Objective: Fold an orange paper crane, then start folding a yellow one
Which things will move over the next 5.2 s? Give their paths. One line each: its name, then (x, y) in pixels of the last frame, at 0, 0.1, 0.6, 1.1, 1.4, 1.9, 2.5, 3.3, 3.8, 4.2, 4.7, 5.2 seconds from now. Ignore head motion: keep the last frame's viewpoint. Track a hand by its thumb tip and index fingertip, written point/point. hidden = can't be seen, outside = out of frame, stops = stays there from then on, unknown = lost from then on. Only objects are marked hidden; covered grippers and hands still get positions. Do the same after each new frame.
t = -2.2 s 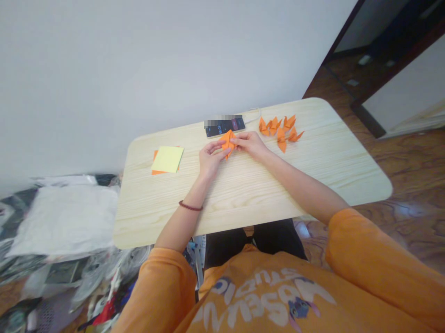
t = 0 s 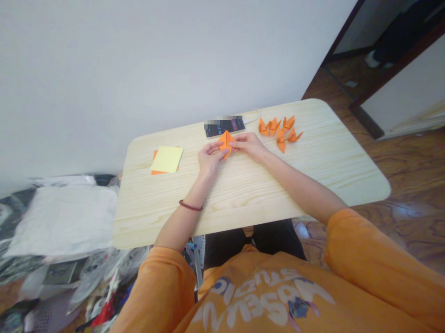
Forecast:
orange origami paper crane: (226, 142) (225, 142) (226, 141) (225, 141) (225, 142) (225, 142) (222, 140) (217, 139) (217, 139) (215, 139) stops
left hand: (230, 149)/(222, 144) (230, 149)/(221, 144) (229, 149)/(221, 144) (229, 149)/(221, 144) (228, 148)/(221, 145) (227, 148)/(214, 148) (226, 145)/(213, 145) (221, 141)/(207, 144) (220, 142)/(205, 145) (218, 141)/(204, 146) stops
right hand: (227, 145)/(228, 144) (227, 145)/(228, 143) (226, 146)/(228, 143) (226, 148)/(227, 141) (226, 149)/(229, 142) (225, 151)/(232, 141) (225, 150)/(232, 142) (222, 154)/(229, 147) (222, 156)/(228, 149) (222, 156)/(228, 150) (224, 159)/(227, 150) (222, 147)/(224, 152)

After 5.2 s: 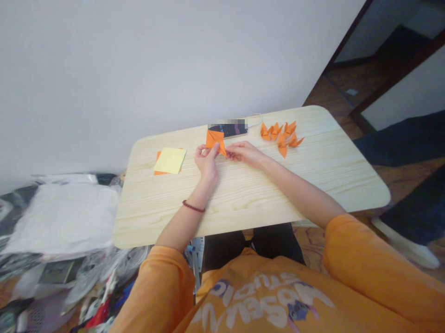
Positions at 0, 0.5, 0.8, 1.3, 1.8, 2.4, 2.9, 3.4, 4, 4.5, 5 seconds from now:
orange origami paper crane: (216, 141) (214, 142) (209, 140) (223, 140) (226, 144) (223, 143) (208, 139) (231, 143) stops
left hand: (219, 143)/(206, 148) (217, 142)/(204, 150) (213, 141)/(201, 149) (227, 142)/(210, 145) (232, 146)/(217, 145) (228, 144)/(213, 147) (213, 140)/(202, 146) (232, 149)/(220, 144) (229, 147)/(214, 142) stops
right hand: (224, 150)/(226, 155) (224, 154)/(228, 153) (225, 156)/(228, 155) (228, 144)/(232, 145) (231, 143)/(236, 145) (230, 146)/(233, 147) (229, 152)/(232, 152) (233, 146)/(234, 146) (233, 148)/(235, 150) (240, 142)/(241, 145) (234, 143)/(237, 142)

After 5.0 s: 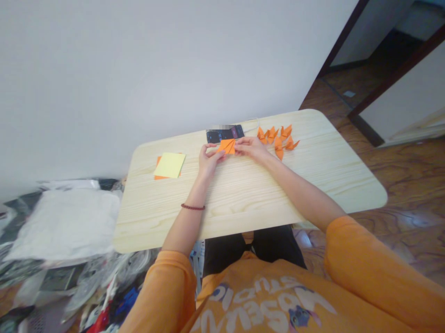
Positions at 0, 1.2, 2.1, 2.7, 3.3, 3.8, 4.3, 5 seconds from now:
orange origami paper crane: (227, 146) (228, 151) (225, 154) (229, 150) (231, 154) stops
left hand: (225, 152)/(215, 147) (223, 144)/(222, 145) (221, 144)/(220, 144) (222, 145)/(220, 144) (230, 151)/(218, 139) (231, 151)/(230, 149) (232, 152)/(231, 152) (230, 150)/(228, 148)
right hand: (232, 147)/(235, 146) (233, 147)/(234, 148) (231, 159)/(232, 150) (231, 150)/(234, 147) (236, 148)/(233, 140) (239, 149)/(233, 141) (237, 151)/(232, 143) (235, 149)/(228, 142)

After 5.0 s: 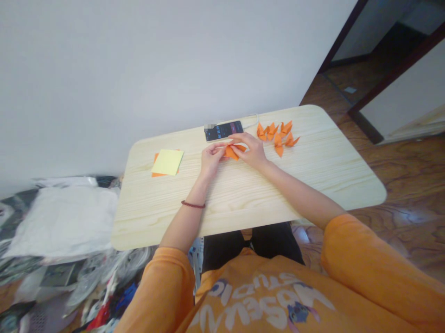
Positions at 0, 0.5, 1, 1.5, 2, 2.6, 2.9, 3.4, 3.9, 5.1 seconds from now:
right hand: (234, 146)/(227, 139) (230, 147)/(226, 140) (229, 149)/(232, 147) (231, 145)/(233, 143) (227, 147)/(231, 141) (232, 143)/(233, 140) (231, 147)/(234, 142) (228, 149)/(233, 147) (228, 151)/(232, 150) (228, 152)/(232, 154)

